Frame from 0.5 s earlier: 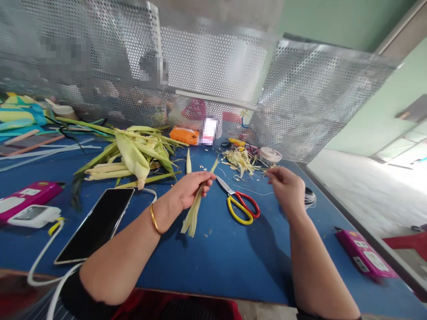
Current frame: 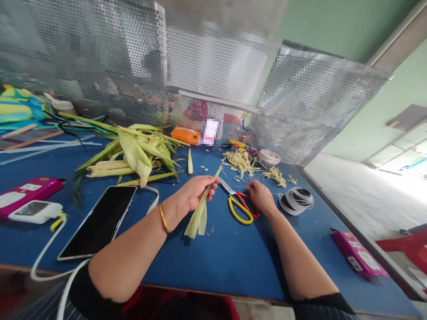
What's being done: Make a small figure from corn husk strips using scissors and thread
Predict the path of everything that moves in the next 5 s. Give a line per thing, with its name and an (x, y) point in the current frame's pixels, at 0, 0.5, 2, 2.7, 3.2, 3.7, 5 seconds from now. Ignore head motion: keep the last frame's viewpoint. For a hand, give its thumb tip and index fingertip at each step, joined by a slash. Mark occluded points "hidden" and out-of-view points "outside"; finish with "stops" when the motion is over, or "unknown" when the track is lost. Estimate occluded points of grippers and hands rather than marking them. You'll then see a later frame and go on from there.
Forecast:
corn husk strip bundle: (202, 206) (201, 209) (204, 209) (202, 207) (199, 197) (197, 200) (217, 173)
red and yellow scissors: (238, 202) (231, 201) (287, 244) (264, 212) (258, 223) stops
white thread strand: (230, 184) (255, 187) (238, 186) (221, 180) (220, 176) (221, 177) (214, 182)
right hand: (249, 188)/(247, 189) (233, 193)/(227, 191) (282, 229)/(270, 232) (253, 208)/(256, 210) (220, 182)/(217, 180) (224, 174)/(224, 183) (221, 188)/(215, 194)

